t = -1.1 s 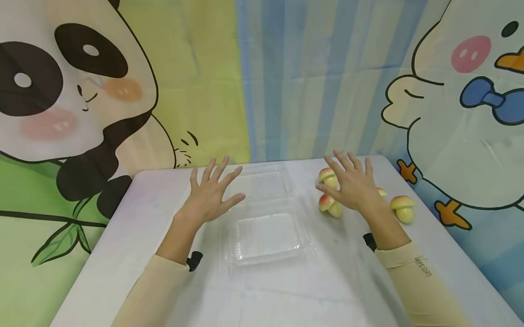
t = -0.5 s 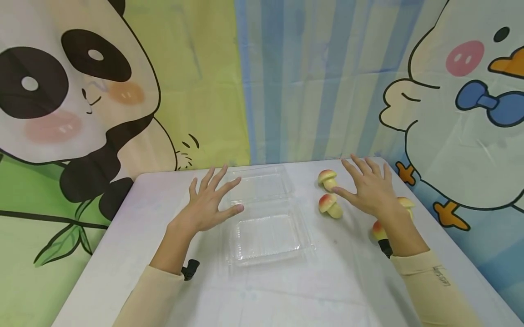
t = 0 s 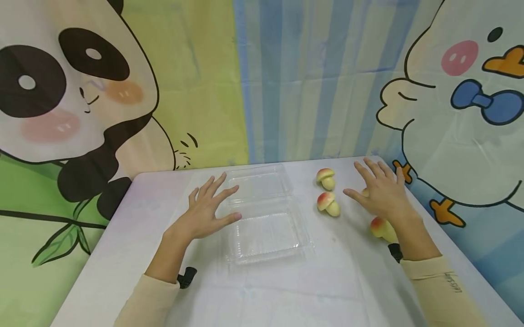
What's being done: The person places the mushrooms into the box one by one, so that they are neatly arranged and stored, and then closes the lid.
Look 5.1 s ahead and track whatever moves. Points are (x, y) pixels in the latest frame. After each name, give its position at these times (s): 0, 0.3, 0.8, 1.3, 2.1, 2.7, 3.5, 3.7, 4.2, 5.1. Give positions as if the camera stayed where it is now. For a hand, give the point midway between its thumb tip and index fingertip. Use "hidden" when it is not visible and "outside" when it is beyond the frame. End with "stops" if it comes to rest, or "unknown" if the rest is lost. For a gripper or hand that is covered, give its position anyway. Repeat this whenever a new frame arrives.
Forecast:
yellow toy mushroom with red-tipped cap: (397, 203) (397, 203) (397, 203) (397, 203) (397, 203) (397, 203) (396, 210) (397, 210) (395, 199) (373, 184)
left hand: (237, 202) (233, 205) (228, 211) (227, 213) (225, 222) (225, 231) (225, 235) stops
right hand: (350, 177) (359, 180) (379, 185) (389, 190) (395, 195) (393, 200) (395, 207) (396, 206) (395, 196) (373, 182)

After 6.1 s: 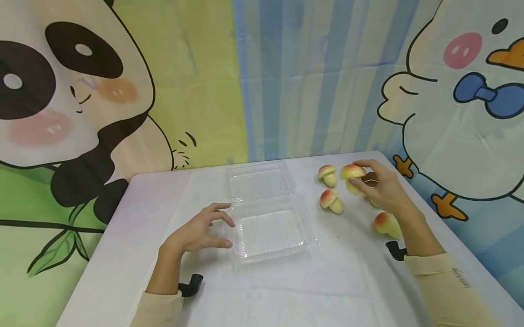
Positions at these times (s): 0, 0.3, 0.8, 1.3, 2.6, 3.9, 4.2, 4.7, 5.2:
yellow toy mushroom with red-tipped cap: (354, 177) (345, 176) (327, 179) (318, 178) (275, 187) (253, 216) stops
right hand: (352, 174) (343, 173) (326, 175) (317, 175) (270, 185) (245, 215) (244, 217) (244, 215) (248, 211)

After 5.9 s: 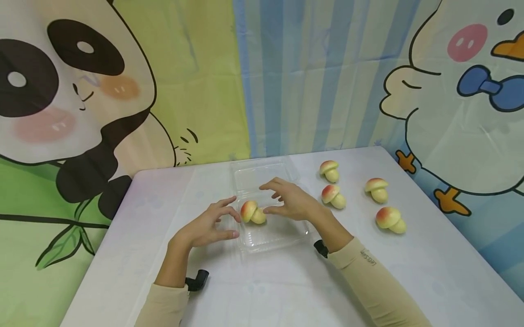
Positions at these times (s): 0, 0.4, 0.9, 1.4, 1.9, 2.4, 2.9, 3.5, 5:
right hand: (260, 201) (273, 198) (292, 197) (309, 195) (323, 195) (341, 199) (354, 206) (370, 208) (381, 219)

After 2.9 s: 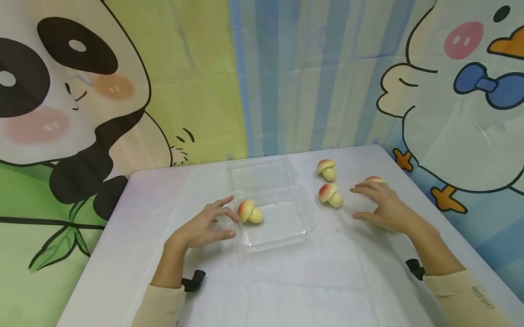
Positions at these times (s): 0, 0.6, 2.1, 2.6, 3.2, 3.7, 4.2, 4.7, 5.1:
yellow toy mushroom with red-tipped cap: (386, 220) (386, 220) (386, 217) (380, 214) (369, 206) (354, 194) (342, 191) (329, 187) (318, 184)
right hand: (351, 205) (366, 207) (377, 218) (376, 214) (365, 207) (352, 197) (341, 192) (329, 187) (319, 183)

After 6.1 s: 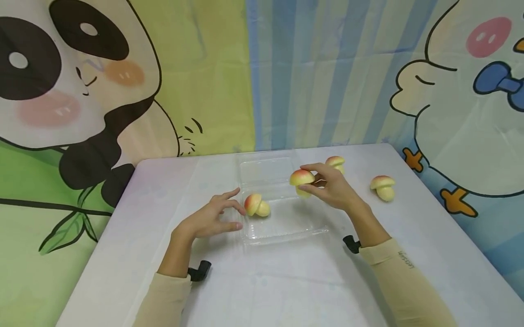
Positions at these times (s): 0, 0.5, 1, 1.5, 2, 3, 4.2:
yellow toy mushroom with red-tipped cap: (302, 182) (291, 183) (282, 185) (279, 190) (276, 197) (275, 202) (275, 202)
right hand: (299, 179) (288, 181) (278, 183) (275, 188) (271, 195) (271, 197) (287, 187)

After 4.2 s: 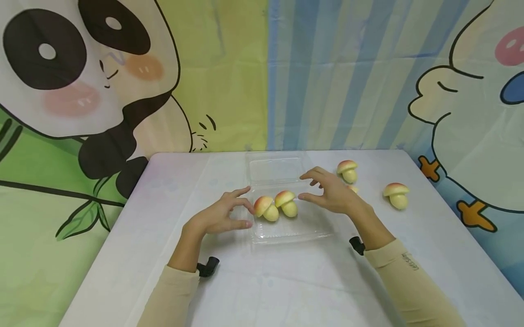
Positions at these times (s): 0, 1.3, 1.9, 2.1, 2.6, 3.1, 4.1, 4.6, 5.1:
yellow toy mushroom with red-tipped cap: (352, 192) (352, 192) (352, 192) (352, 192) (350, 198) (349, 198) (345, 188) (338, 185) (328, 186)
right hand: (299, 189) (334, 191) (343, 194) (344, 195) (343, 198) (344, 197) (339, 184) (331, 182) (320, 184)

